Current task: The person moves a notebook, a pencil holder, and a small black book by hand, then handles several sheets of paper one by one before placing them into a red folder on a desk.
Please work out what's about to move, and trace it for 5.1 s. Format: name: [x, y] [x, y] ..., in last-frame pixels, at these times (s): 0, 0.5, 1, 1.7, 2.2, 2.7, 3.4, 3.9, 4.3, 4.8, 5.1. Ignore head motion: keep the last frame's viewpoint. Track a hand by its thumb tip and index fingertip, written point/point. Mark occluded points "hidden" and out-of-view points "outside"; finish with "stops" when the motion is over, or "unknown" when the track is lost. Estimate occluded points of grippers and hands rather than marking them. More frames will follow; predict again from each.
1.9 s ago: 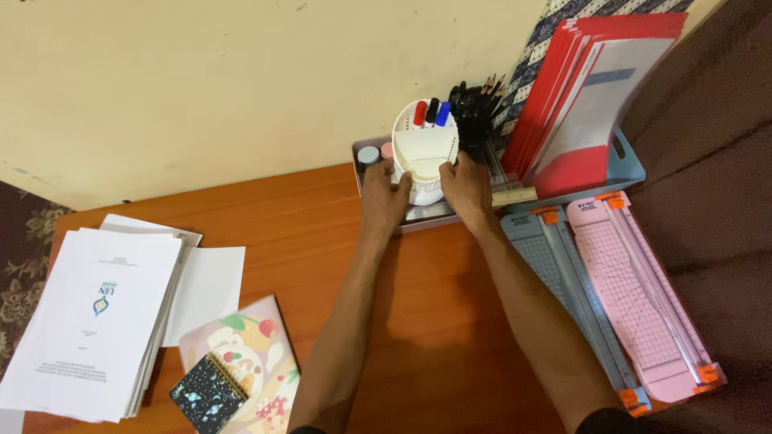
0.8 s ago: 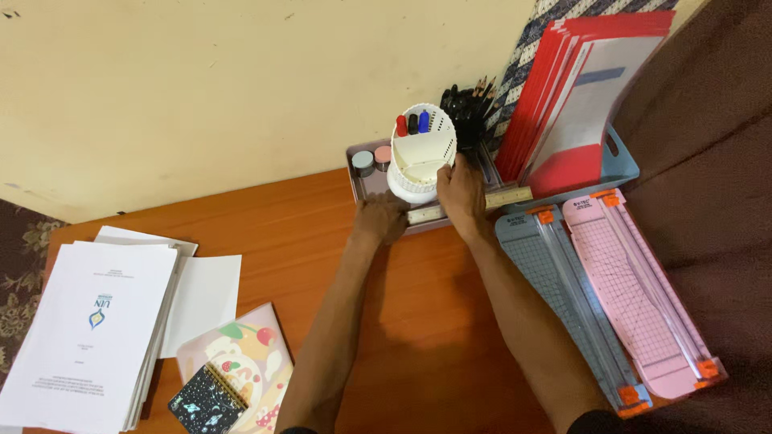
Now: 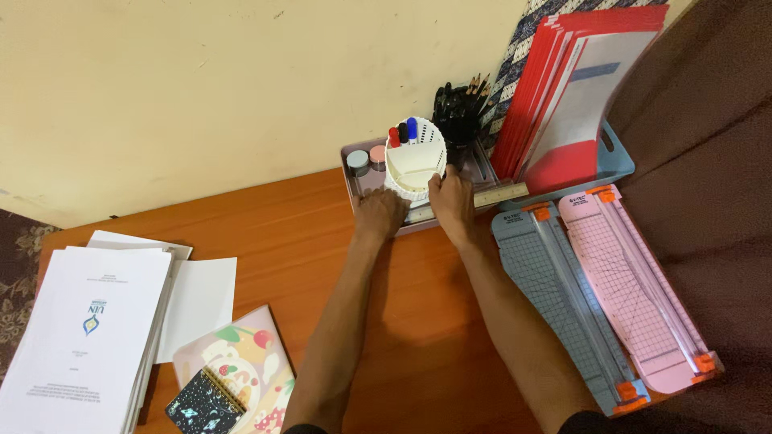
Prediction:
white pen holder with markers: [415, 162] [413, 162] [405, 156] [301, 155] [307, 169] stops
metal ruler: [479, 199] [479, 199] [479, 199] [479, 199] [479, 199] [479, 199] [441, 199] [424, 195] [437, 187] [432, 177] [429, 184]
left hand: [406, 204]/[392, 210] [409, 200]/[390, 207] [403, 198]/[382, 198] [316, 197]/[300, 205] [310, 211]/[298, 218] [320, 214]/[304, 212] [331, 216]/[304, 212] [392, 204]/[393, 178] [403, 202]/[406, 194] [400, 205]/[401, 198] [404, 217]/[393, 211]
right hand: [435, 174]/[442, 179] [427, 177]/[432, 177] [425, 173]/[426, 172] [326, 166]/[333, 163] [326, 182]/[333, 184] [345, 186]/[358, 162] [428, 208]/[426, 197] [426, 200]/[417, 194] [448, 188]/[442, 180] [446, 172]/[433, 168] [437, 181]/[434, 169]

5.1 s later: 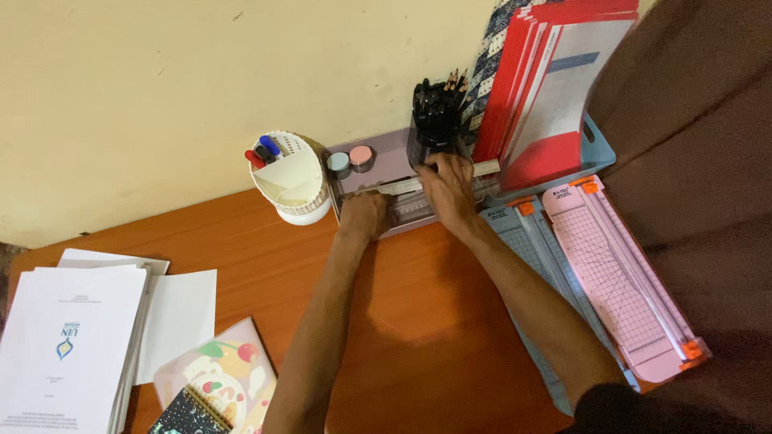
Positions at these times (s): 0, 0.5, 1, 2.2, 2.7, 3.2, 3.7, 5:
pink illustrated notebook: [222, 382] [222, 382] [229, 427] [281, 397] [308, 371] [361, 341] [364, 359] [366, 351]
small black spiral book: [189, 415] [189, 415] [189, 415] [245, 385] [270, 357] [239, 374] [227, 391] [227, 391]
left hand: [390, 217]/[378, 211] [374, 209]/[375, 202] [274, 335]/[272, 316] [313, 378]/[297, 348] [294, 374]/[247, 343] [267, 376]/[228, 360] [310, 333]/[308, 325] [364, 337]/[337, 304]
right hand: [421, 180]/[418, 168] [427, 222]/[428, 215] [347, 339]/[346, 331] [314, 330]/[331, 315] [343, 307]/[360, 307] [402, 288]/[407, 288] [416, 310]/[422, 290] [357, 301]/[367, 294]

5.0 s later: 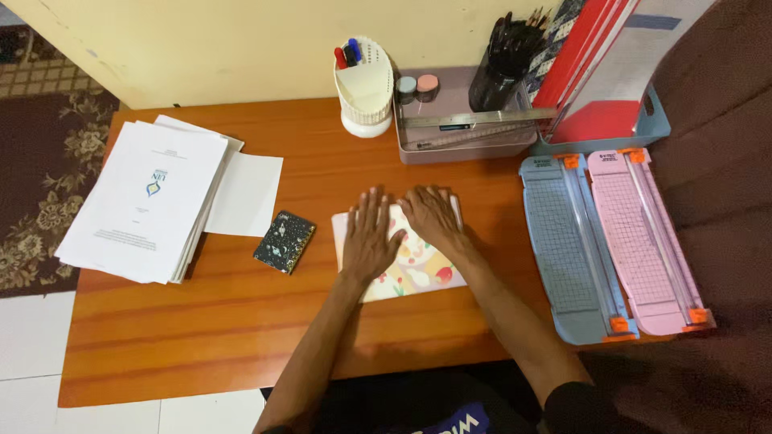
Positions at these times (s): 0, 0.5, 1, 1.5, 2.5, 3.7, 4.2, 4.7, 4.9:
left hand: [403, 232]/[385, 198] [419, 267]/[396, 227] [415, 268]/[390, 227] [363, 274]/[328, 241] [372, 214]/[364, 200] [382, 234]/[365, 209] [372, 266]/[348, 237] [358, 244]/[326, 227] [348, 231]/[340, 233]
right hand: [402, 203]/[411, 202] [395, 199]/[402, 196] [413, 258]/[413, 228] [435, 261]/[436, 226] [436, 210]/[431, 202] [438, 227]/[454, 197] [414, 246]/[419, 217] [423, 243]/[438, 218] [428, 240]/[446, 214]

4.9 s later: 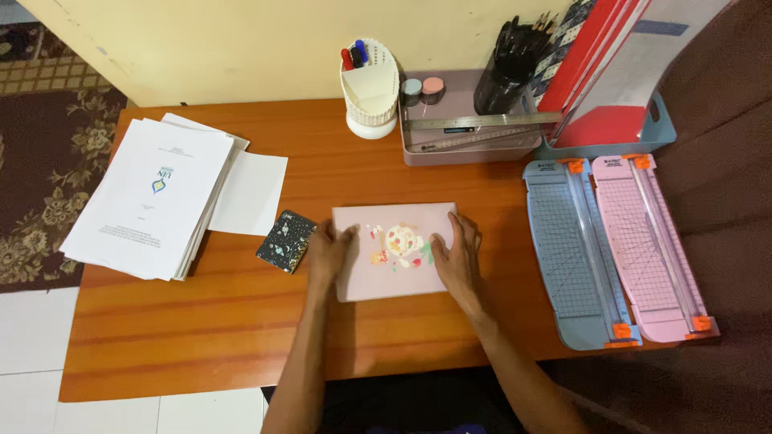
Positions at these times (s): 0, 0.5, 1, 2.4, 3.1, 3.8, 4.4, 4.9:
pink illustrated notebook: [397, 251] [397, 215] [400, 201] [409, 208] [388, 211] [403, 171] [417, 169] [451, 163]
left hand: [352, 228]/[344, 230] [403, 178]/[403, 150] [428, 183]/[426, 169] [409, 197]/[382, 142] [356, 194]/[354, 189] [351, 218]/[362, 204] [380, 225]/[400, 221] [381, 195]/[408, 212]
right hand: [432, 239]/[451, 212] [437, 216]/[468, 183] [423, 221]/[454, 185] [443, 196]/[438, 189] [387, 199]/[390, 152] [416, 136]/[427, 117] [437, 138]/[434, 89] [479, 116]/[486, 107]

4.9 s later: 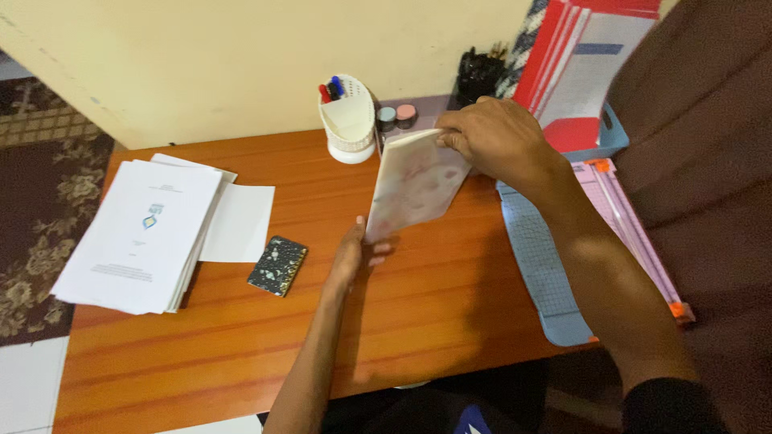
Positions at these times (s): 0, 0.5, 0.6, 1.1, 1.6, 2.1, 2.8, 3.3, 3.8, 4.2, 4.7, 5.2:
pink illustrated notebook: [416, 183] [466, 155] [464, 154] [501, 129] [609, 61] [597, 90] [578, 101] [573, 91] [561, 108] stops
small black spiral book: [277, 265] [277, 265] [277, 265] [277, 265] [277, 265] [277, 265] [277, 265] [277, 265] [279, 257] [308, 264] [367, 279] [358, 268]
left hand: [359, 218]/[386, 233] [426, 169]/[424, 160] [426, 167]/[424, 161] [461, 141]/[454, 129] [551, 82]/[547, 72] [549, 96]/[547, 89] [538, 102]/[531, 93] [514, 123]/[503, 122] [303, 259]/[264, 241] [320, 282]/[283, 252] [373, 304]/[356, 251] [362, 286]/[358, 271]
right hand: [436, 141]/[442, 133] [527, 140]/[558, 89] [511, 170]/[546, 115] [537, 139]/[542, 132] [640, 69]/[656, 51] [614, 102]/[622, 92] [596, 117]/[608, 103] [564, 124]/[588, 93] [392, 251]/[392, 238] [359, 282]/[357, 263] [371, 292]/[370, 264] [379, 281]/[373, 267]

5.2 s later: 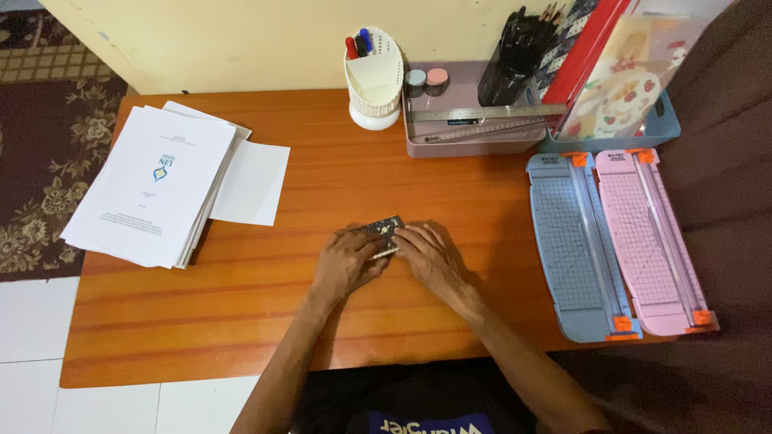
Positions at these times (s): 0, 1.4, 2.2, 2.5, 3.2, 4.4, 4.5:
small black spiral book: [380, 237] [393, 225] [418, 209] [427, 205] [457, 194] [447, 65] [439, 70]
left hand: [384, 257]/[381, 240] [374, 227]/[365, 221] [415, 232]/[391, 184] [430, 230]/[431, 200] [452, 202]/[456, 198] [422, 195]/[429, 188] [422, 197]/[428, 190]
right hand: [402, 253]/[396, 238] [406, 241]/[410, 223] [421, 225]/[428, 212] [421, 225]/[436, 197] [478, 182]/[475, 169] [456, 70]/[469, 56] [453, 72]/[463, 57]

